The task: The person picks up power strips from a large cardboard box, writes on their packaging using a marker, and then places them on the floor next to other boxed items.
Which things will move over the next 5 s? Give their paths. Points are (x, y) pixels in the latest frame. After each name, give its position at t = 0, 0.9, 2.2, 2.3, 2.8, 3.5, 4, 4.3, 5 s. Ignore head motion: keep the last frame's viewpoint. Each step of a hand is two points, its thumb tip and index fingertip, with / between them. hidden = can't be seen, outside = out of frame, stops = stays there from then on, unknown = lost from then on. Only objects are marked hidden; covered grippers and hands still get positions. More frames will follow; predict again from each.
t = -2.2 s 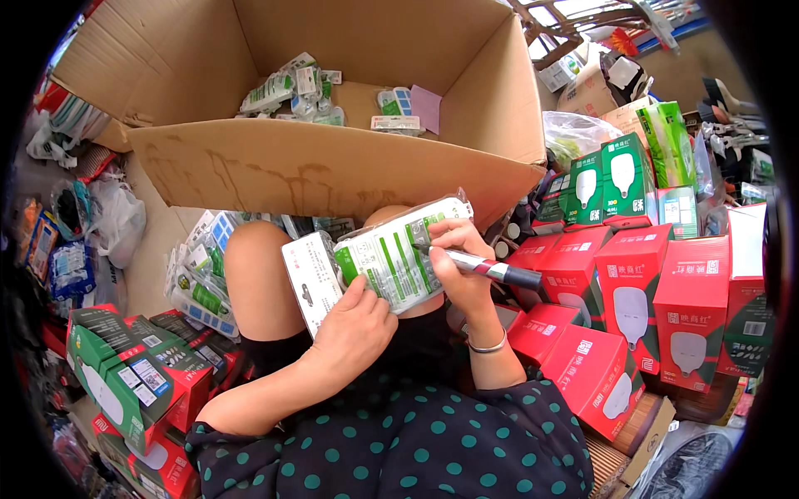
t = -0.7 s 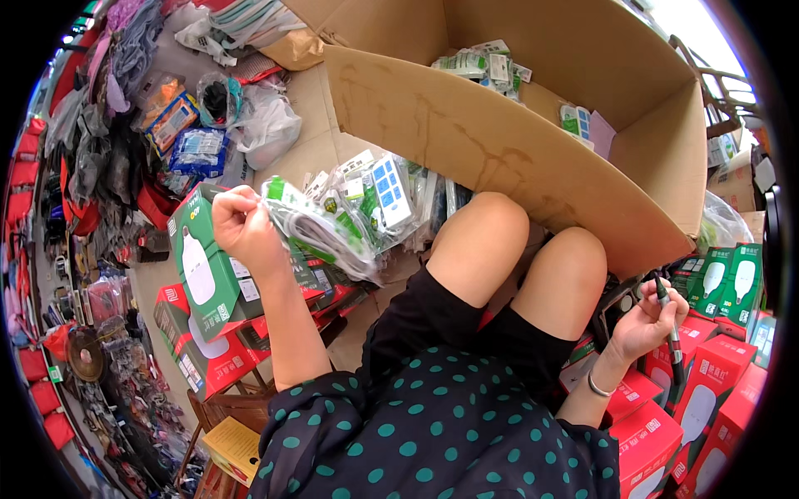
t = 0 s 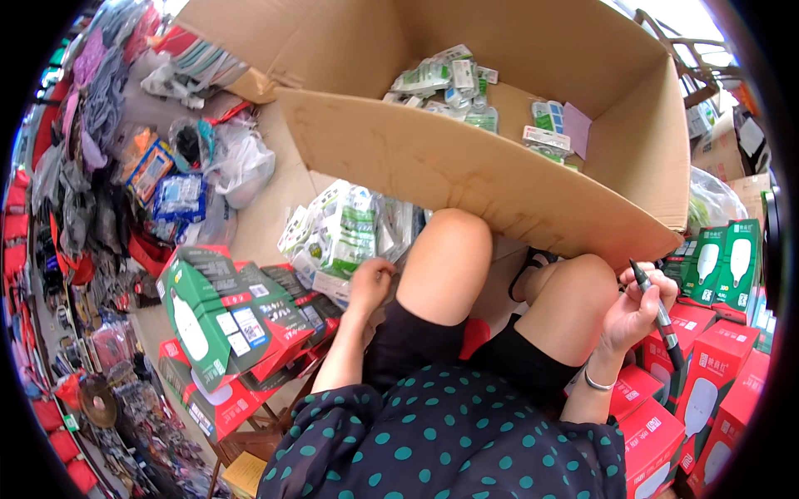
black and silver marker pen: (658, 314) hidden (627, 280) (579, 312) (539, 324) (670, 364) (580, 344) (585, 347) (639, 355)
white power strip in green-printed bag: hidden (397, 124) hidden hidden hidden (560, 291) (542, 289) stops
white power strip in green-printed bag: hidden (414, 134) (487, 222) (474, 259) (470, 265) (445, 264) stops
left hand: (383, 272)/(386, 269) (410, 131)/(398, 116) (437, 213)/(446, 214) (440, 258)/(445, 260) (415, 275)/(429, 271) (552, 308)/(549, 272) (531, 318)/(530, 279) (530, 319)/(531, 276) (509, 339)/(504, 275)
right hand: (653, 284)/(653, 277) (662, 224)/(678, 207) (604, 256)/(637, 222) (542, 306)/(579, 256) (522, 301)/(550, 281) (677, 378)/(672, 327) (547, 313)/(561, 308) (548, 309)/(560, 308) (644, 332)/(642, 311)

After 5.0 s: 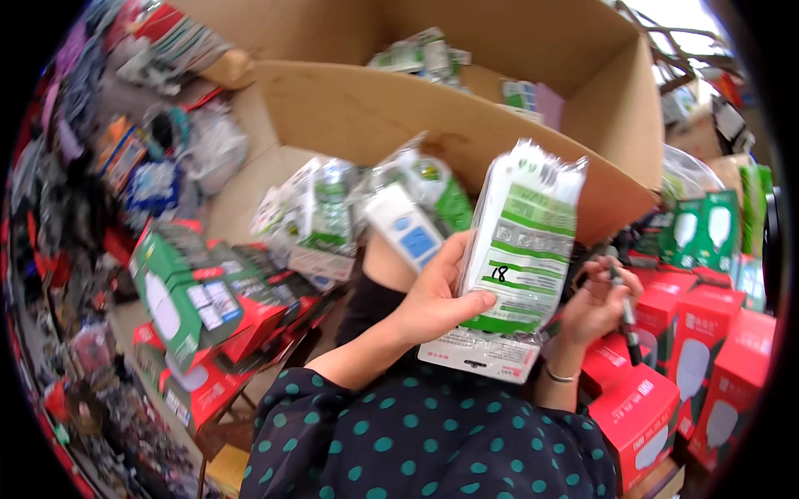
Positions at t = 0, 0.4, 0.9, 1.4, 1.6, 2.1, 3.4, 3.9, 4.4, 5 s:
black and silver marker pen: (624, 312) (590, 303) (543, 288) (554, 292) (574, 296) (595, 307) (530, 321) (526, 318) (630, 330) (637, 279)
white power strip in green-printed bag: (518, 249) (266, 223) (280, 249) stops
white power strip in green-printed bag: (415, 215) (415, 215) (422, 229) (421, 233) (409, 221) (455, 249) (463, 250) (461, 247) (368, 189) (311, 211)
left hand: (489, 295)/(479, 231) (264, 238)/(250, 223) (355, 220)/(345, 193) (393, 175)/(395, 158) (391, 170)/(377, 138) (498, 315)/(522, 307) (430, 290)/(434, 258) (425, 286)/(432, 256) (341, 248)/(321, 235) (339, 238)/(324, 232)
right hand: (627, 288)/(623, 269) (592, 264)/(600, 250) (525, 249)/(542, 239) (539, 277)/(548, 233) (563, 277)/(574, 233) (595, 310)/(581, 258) (491, 292)/(504, 285) (496, 288)/(506, 285) (634, 309)/(629, 295) (635, 259)/(632, 245)

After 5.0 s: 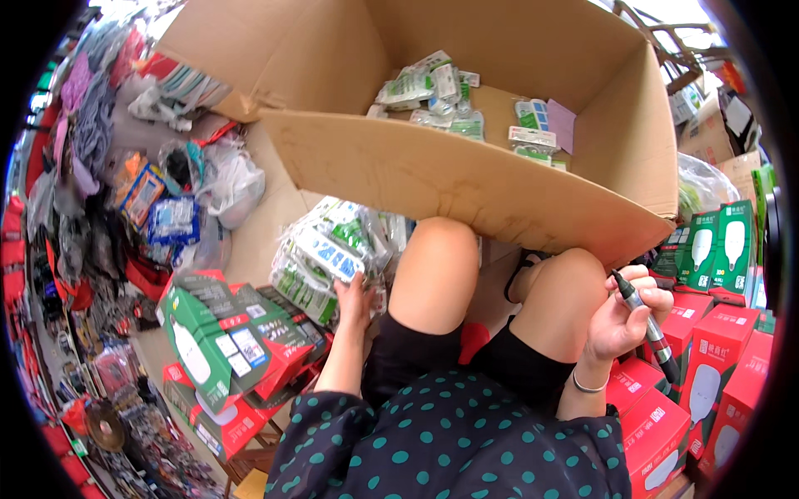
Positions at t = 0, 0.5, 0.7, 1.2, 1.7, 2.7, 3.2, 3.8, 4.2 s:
black and silver marker pen: (647, 327) (661, 232) (662, 214) (661, 213) (661, 212) (538, 333) (536, 340) (534, 333) (601, 301)
white power strip in green-printed bag: hidden (393, 110) (393, 110) (369, 137) (453, 73) (462, 286) (457, 287) (454, 281) (322, 258)
left hand: (361, 275)/(345, 269) (388, 50)/(389, 28) (384, 76)/(385, 68) (369, 148)/(353, 136) (422, 82)/(435, 75) (451, 312)/(440, 268) (445, 312)/(436, 266) (443, 307)/(432, 262) (312, 274)/(301, 251)
right hand: (645, 308)/(644, 291) (660, 214)/(669, 193) (659, 209)/(669, 190) (666, 211)/(666, 204) (651, 198)/(666, 188) (491, 324)/(493, 314) (483, 325)/(489, 315) (491, 315)/(499, 305) (578, 281)/(579, 266)

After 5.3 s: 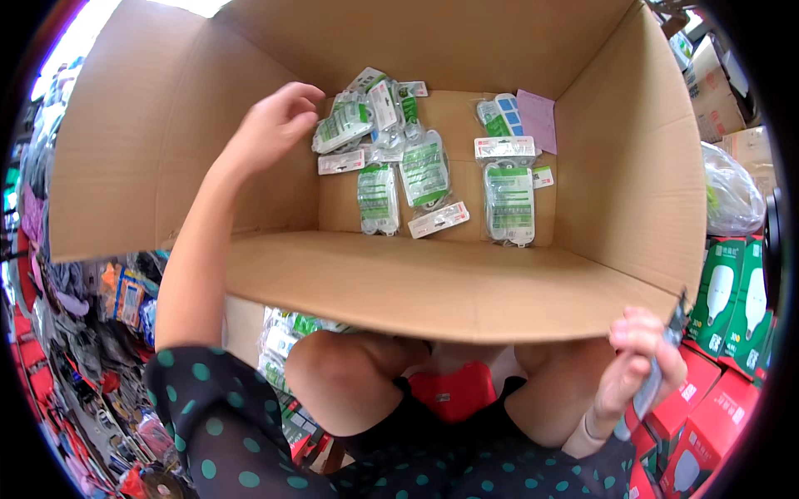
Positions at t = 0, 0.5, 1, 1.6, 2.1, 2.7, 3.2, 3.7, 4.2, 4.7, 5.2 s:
black and silver marker pen: (652, 372) (667, 377) (679, 381) (551, 473) outside (497, 464) (499, 457) (550, 452) (567, 458) (637, 410) (655, 394)
white power strip in green-printed bag: (377, 197) (376, 200) (392, 147) (312, 470) (408, 427) (402, 414) (409, 403) (287, 416) (299, 382) (288, 389) (288, 389)
left hand: (309, 115)/(317, 97) (382, 210)/(357, 197) (361, 184)/(359, 159) (302, 419)/(292, 441) (412, 432)/(413, 400) (419, 428)/(408, 392) (423, 421)/(411, 383) (302, 424)/(286, 391) (299, 376)/(265, 376) (284, 155)/(279, 112) (369, 124)/(350, 124)
right hand: (639, 381)/(669, 334) (701, 370)/(684, 357) (672, 365)/(699, 343) (534, 456)/(549, 453) outside (451, 442)/(457, 446) (459, 432)/(462, 436) (534, 439)/(539, 422) (552, 443)/(562, 426) (633, 391)/(673, 349) (690, 358)/(668, 365)

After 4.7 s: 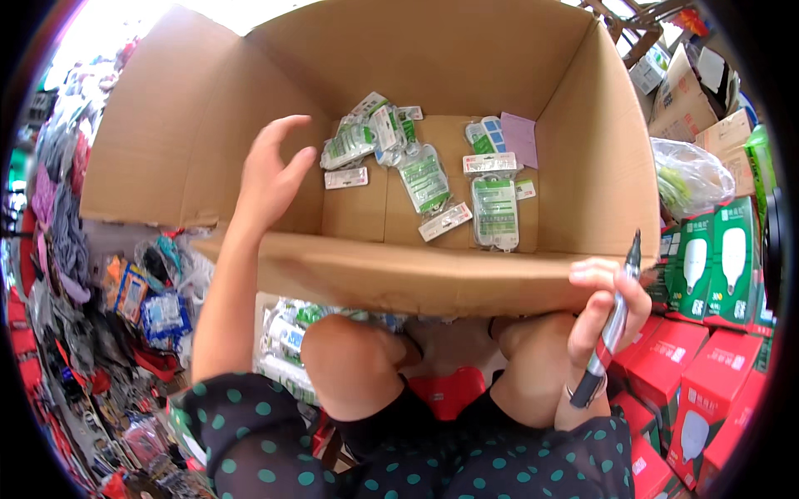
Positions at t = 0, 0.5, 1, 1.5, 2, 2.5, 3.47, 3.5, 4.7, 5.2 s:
black and silver marker pen: (609, 327) (625, 315) (639, 305) (651, 295) (591, 328) (551, 457) (500, 416) (498, 420) (473, 447) outside
white power strip in green-printed bag: (347, 146) (347, 146) (347, 146) (357, 138) (309, 85) (344, 375) (367, 384) (366, 386) (301, 340) (283, 437)
white power strip in green-printed bag: (387, 133) (387, 133) (398, 126) (395, 127) (357, 144) (388, 498) (406, 448) (405, 449) (400, 453) (420, 466)
white power strip in green-printed bag: (407, 131) (407, 131) (418, 122) (412, 120) (409, 168) outside (427, 474) (426, 475) hidden hidden
left hand: (307, 149)/(305, 117) (368, 145)/(351, 145) (374, 142)/(388, 154) (376, 137)/(373, 148) (314, 158)/(307, 135) (356, 454)/(356, 397) (387, 444)/(373, 391) (388, 446)/(368, 388) (255, 337)/(276, 310) (279, 404)/(320, 398)
right hand: (599, 308)/(627, 268) (659, 294)/(640, 307) (649, 317)/(671, 296) (636, 292)/(656, 276) (582, 289)/(600, 274) (517, 442)/(562, 417) (471, 405)/(494, 385) (471, 407)/(496, 389) (451, 427)/(457, 428) (371, 494)/(366, 487)

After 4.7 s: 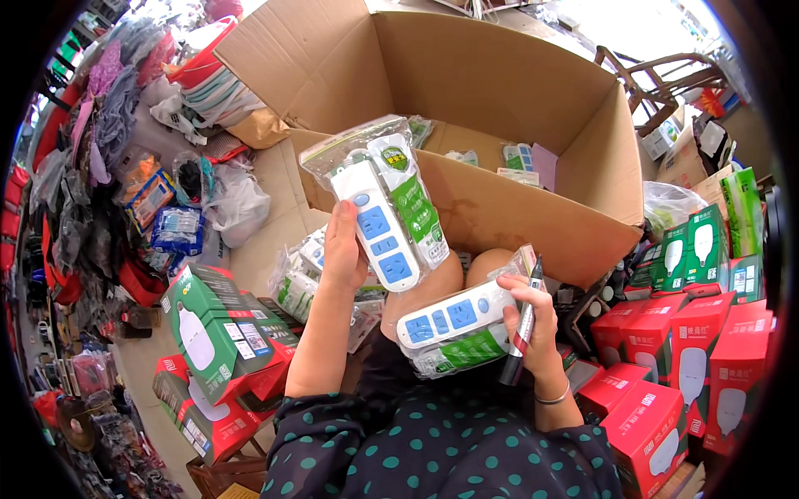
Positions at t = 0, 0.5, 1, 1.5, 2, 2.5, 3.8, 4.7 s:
black and silver marker pen: (523, 324) (510, 321) (493, 337) (493, 338) (511, 334) (558, 322) (596, 333) (522, 321)
white power strip in green-printed bag: (390, 212) (378, 252) (381, 258) (380, 259) (371, 262) (319, 279) (357, 255) (357, 255)
white power strip in green-printed bag: (459, 324) (493, 312) (493, 312) (493, 312) (493, 312) (455, 323) (463, 305) (436, 273)
left hand: (345, 202)/(368, 191) (372, 237)/(433, 216) (388, 242)/(437, 221) (387, 245)/(436, 222) (372, 244)/(418, 222) (302, 293)/(281, 290) (417, 335)/(431, 303) (396, 301)/(399, 270)
right hand: (502, 310)/(516, 293) (460, 319)/(463, 299) (446, 323)/(453, 310) (447, 318)/(455, 310) (464, 315)/(472, 307) (537, 311)/(545, 295) (590, 325)/(590, 302) (469, 300)/(479, 292)

